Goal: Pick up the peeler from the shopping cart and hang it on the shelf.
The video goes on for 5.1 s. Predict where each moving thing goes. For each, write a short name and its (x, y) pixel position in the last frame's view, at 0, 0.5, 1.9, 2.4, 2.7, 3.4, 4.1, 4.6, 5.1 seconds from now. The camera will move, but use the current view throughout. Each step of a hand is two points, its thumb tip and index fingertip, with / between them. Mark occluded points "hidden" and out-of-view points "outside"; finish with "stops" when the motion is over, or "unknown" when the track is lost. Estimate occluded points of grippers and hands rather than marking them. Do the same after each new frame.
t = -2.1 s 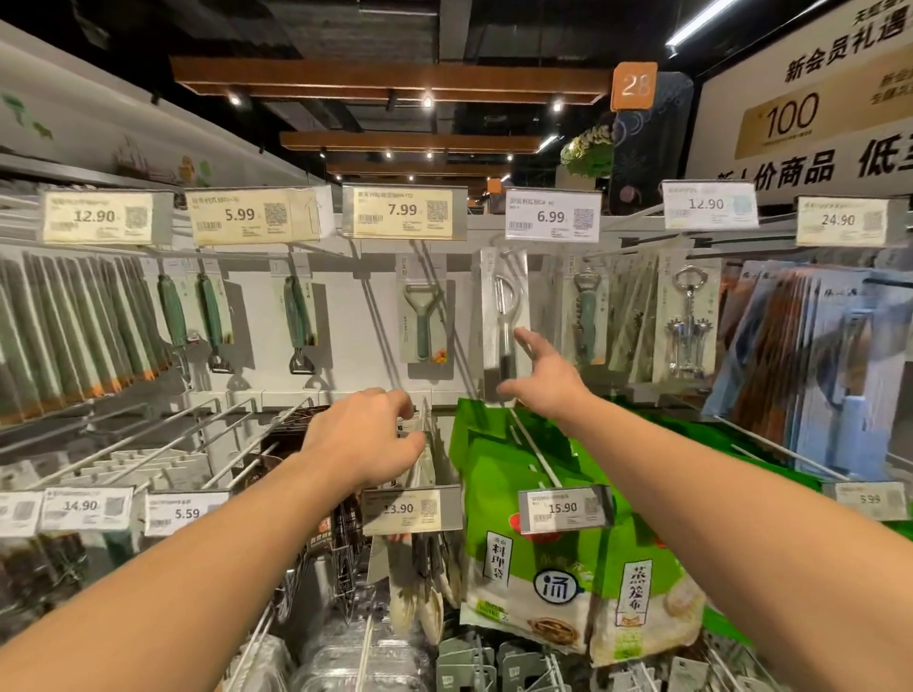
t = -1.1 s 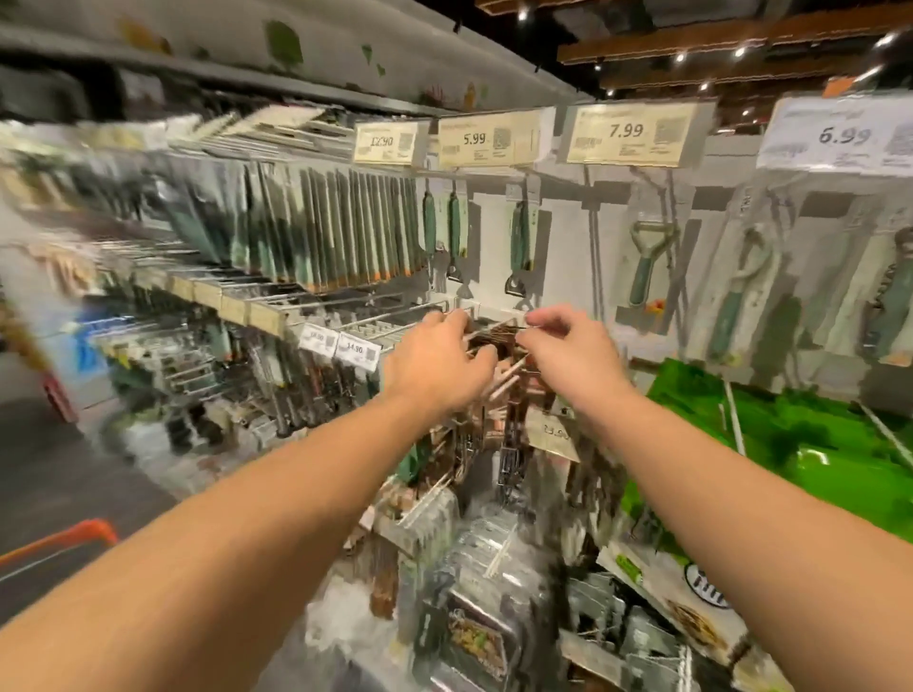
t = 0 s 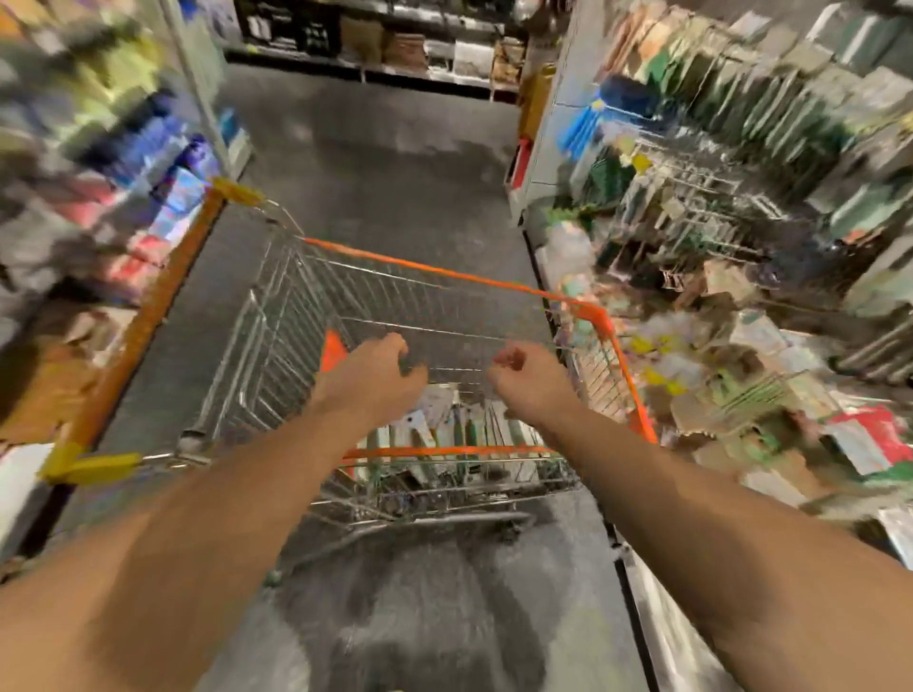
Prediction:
packaged green loop peeler: hidden (395, 367) (391, 385) (403, 387) (404, 382) (403, 398) stops
left hand: (424, 363)/(405, 356) (396, 395)/(389, 394) (414, 388)/(407, 399) (417, 350)/(415, 396) (422, 353)/(416, 399) (421, 383)/(408, 412) (423, 378)/(413, 401) (421, 393)/(419, 400) (422, 373)/(411, 402)
right hand: (485, 369)/(487, 361) (445, 383)/(446, 382) (417, 402)/(421, 388) (426, 383)/(424, 390) (415, 390)/(417, 387) (428, 401)/(428, 393) (421, 400)/(423, 400) (422, 396)/(426, 397) (426, 389)/(422, 378)

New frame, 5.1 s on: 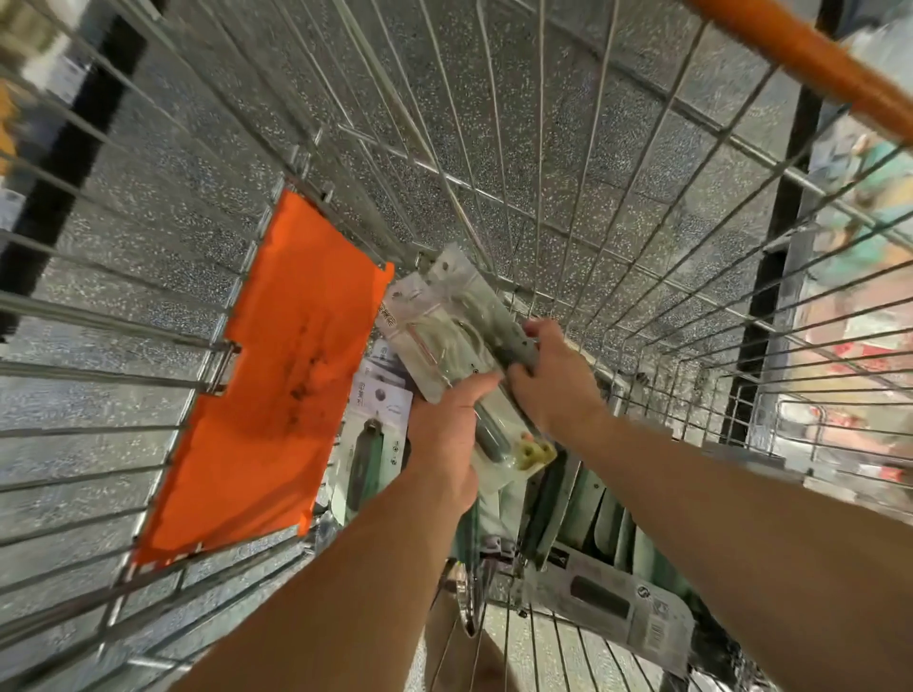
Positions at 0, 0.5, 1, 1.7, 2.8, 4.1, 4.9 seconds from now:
packaged green loop peeler: (492, 320) (531, 322) (602, 363) hidden hidden hidden hidden
packaged green loop peeler: (459, 385) (473, 402) (381, 575) hidden hidden hidden hidden
left hand: (523, 368)/(481, 374) (520, 396)/(514, 396) (513, 499)/(518, 483) unknown
right hand: (519, 365)/(521, 328) (536, 367)/(559, 338) (548, 438)/(634, 395) unknown

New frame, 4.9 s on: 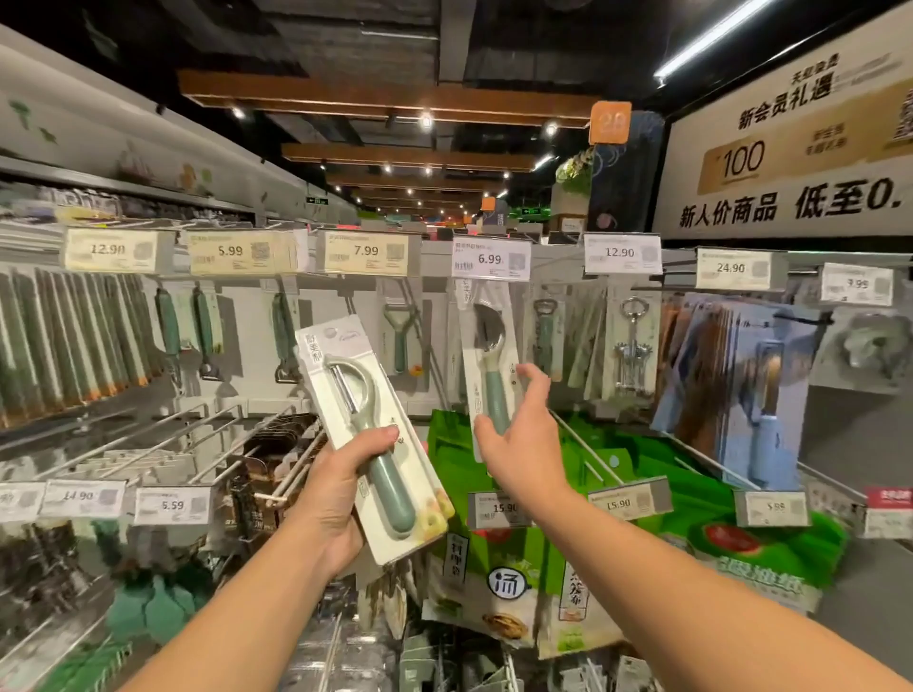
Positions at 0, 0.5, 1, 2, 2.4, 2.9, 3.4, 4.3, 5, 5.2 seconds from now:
packaged green loop peeler: (491, 364) (469, 344) (459, 356) (459, 356) (459, 356) hidden hidden hidden hidden hidden
packaged green loop peeler: (374, 445) (376, 420) (374, 424) (498, 383) (486, 369) (464, 350) (464, 352) hidden hidden hidden
packaged green loop peeler: hidden hidden hidden (334, 457) (340, 447) (363, 425) (386, 407) (472, 396) (473, 365) (467, 358)
left hand: (404, 439)/(403, 428) (406, 406)/(396, 402) (404, 385)/(398, 392) (390, 436)/(377, 433) (391, 437)/(379, 431) (406, 419)/(389, 410) (418, 377)/(412, 389) (362, 434)/(366, 432) (359, 425)/(360, 427) (366, 419)/(366, 413)
right hand: (482, 415)/(518, 366) (461, 412)/(475, 352) (391, 432)/(402, 380) (491, 434)/(515, 386) (476, 419)/(506, 367) (466, 411)/(474, 348) (392, 483)/(406, 395) (483, 450)/(506, 387) (474, 425)/(498, 360) (469, 416)/(488, 351)

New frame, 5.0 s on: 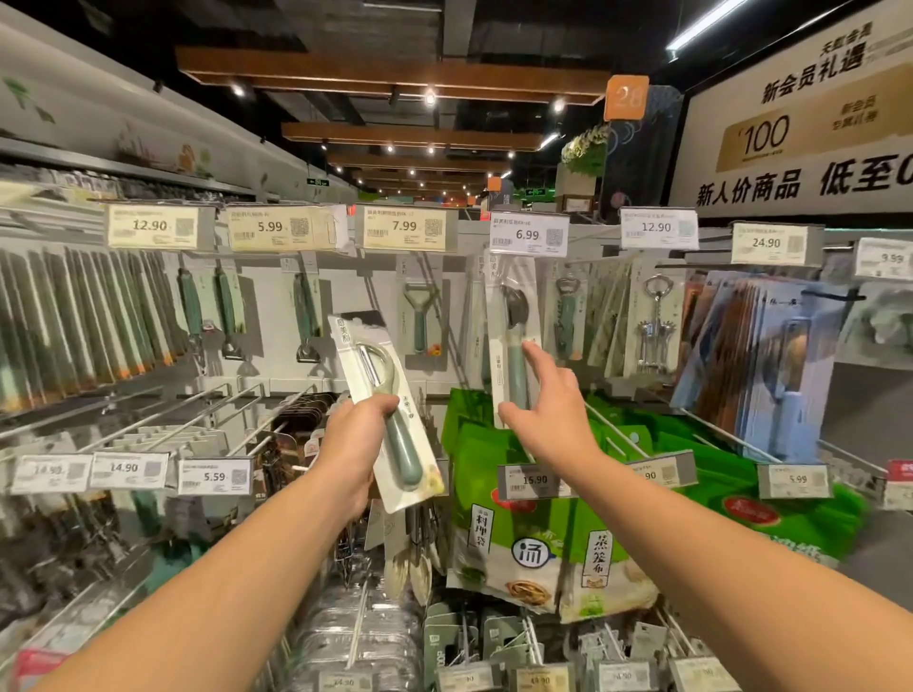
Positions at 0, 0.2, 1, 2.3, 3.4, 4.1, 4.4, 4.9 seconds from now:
packaged green loop peeler: (514, 340) (502, 334) (499, 320) (499, 320) hidden hidden hidden hidden
packaged green loop peeler: (389, 414) (392, 403) (439, 367) (531, 348) (497, 325) (484, 337) hidden hidden
left hand: (395, 400)/(394, 402) (400, 395)/(399, 389) (443, 364)/(438, 361) (405, 424)/(395, 427) (431, 413)/(417, 388) (266, 468)/(236, 443) outside unknown
right hand: (506, 401)/(528, 337) (498, 393)/(515, 329) (457, 389)/(464, 341) (521, 384)/(548, 330) (486, 379)/(510, 319) (311, 439)/(323, 395) outside unknown

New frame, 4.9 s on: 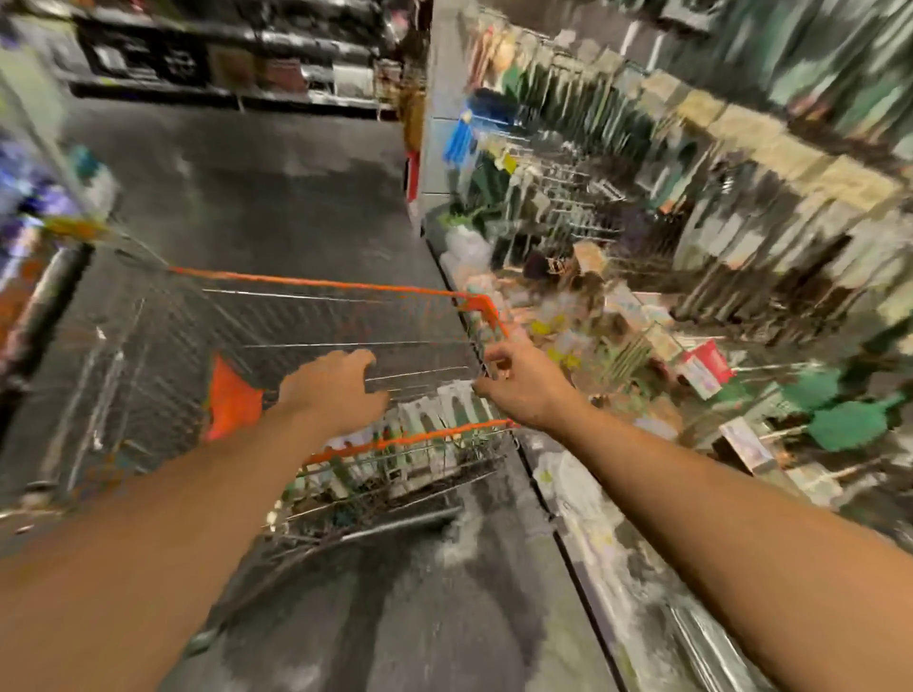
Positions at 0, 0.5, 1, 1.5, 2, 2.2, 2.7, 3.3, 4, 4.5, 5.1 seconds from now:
bunch of carded green-handled peelers: hidden (390, 438) (390, 438) (390, 438) (389, 435) (406, 418) (436, 426) (433, 421) (421, 421) (408, 419) (411, 418)
left hand: (392, 392)/(376, 365) (383, 403)/(376, 387) (393, 441)/(388, 419) (377, 461)/(375, 446) (379, 406)/(387, 428) (417, 409)/(406, 416) (448, 426)/(440, 427) (454, 414)/(433, 422) (438, 426)/(430, 424) (425, 416)/(413, 416) (412, 411)/(426, 414)
right hand: (474, 386)/(482, 366) (463, 388)/(464, 380) (440, 437)/(429, 435) (415, 476)/(405, 462) (424, 417)/(416, 421) (414, 411)/(408, 410) (461, 417)/(477, 399) (447, 409)/(463, 410) (463, 410)/(459, 409) (454, 394)/(446, 401) (467, 397)/(457, 401)

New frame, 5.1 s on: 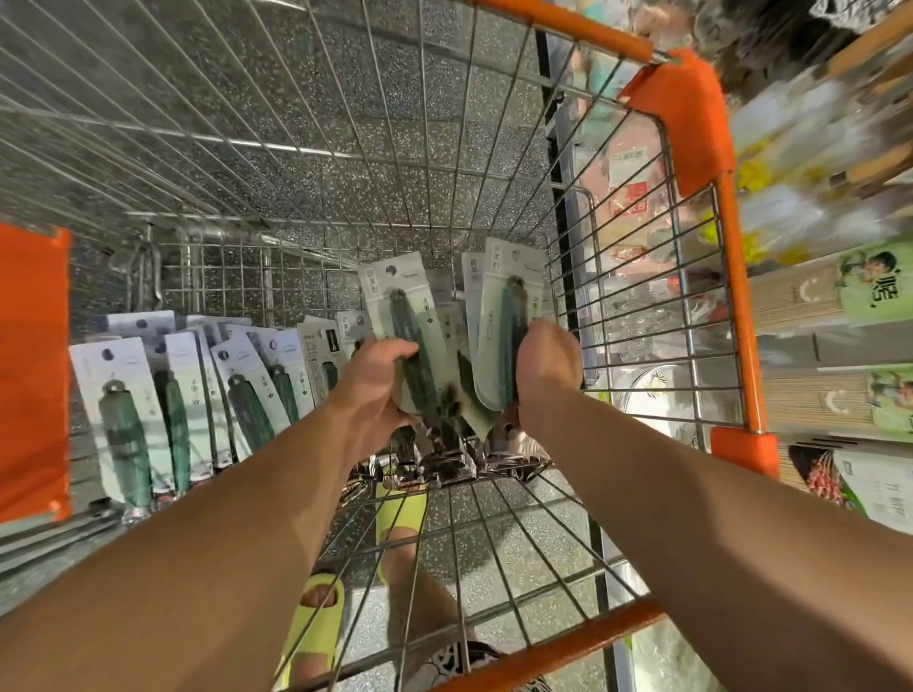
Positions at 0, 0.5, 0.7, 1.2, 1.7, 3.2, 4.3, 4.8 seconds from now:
bunch of carded green-handled peelers: (411, 350) (425, 323) (434, 287) hidden hidden hidden hidden hidden
carded green-handled steel peeler: (509, 335) (462, 331) (494, 326) hidden hidden hidden hidden hidden
left hand: (412, 347)/(441, 352) (445, 279)/(472, 319) (517, 291)/(466, 274) unknown
right hand: (539, 338)/(517, 342) (470, 313)/(460, 320) (498, 279)/(485, 272) unknown

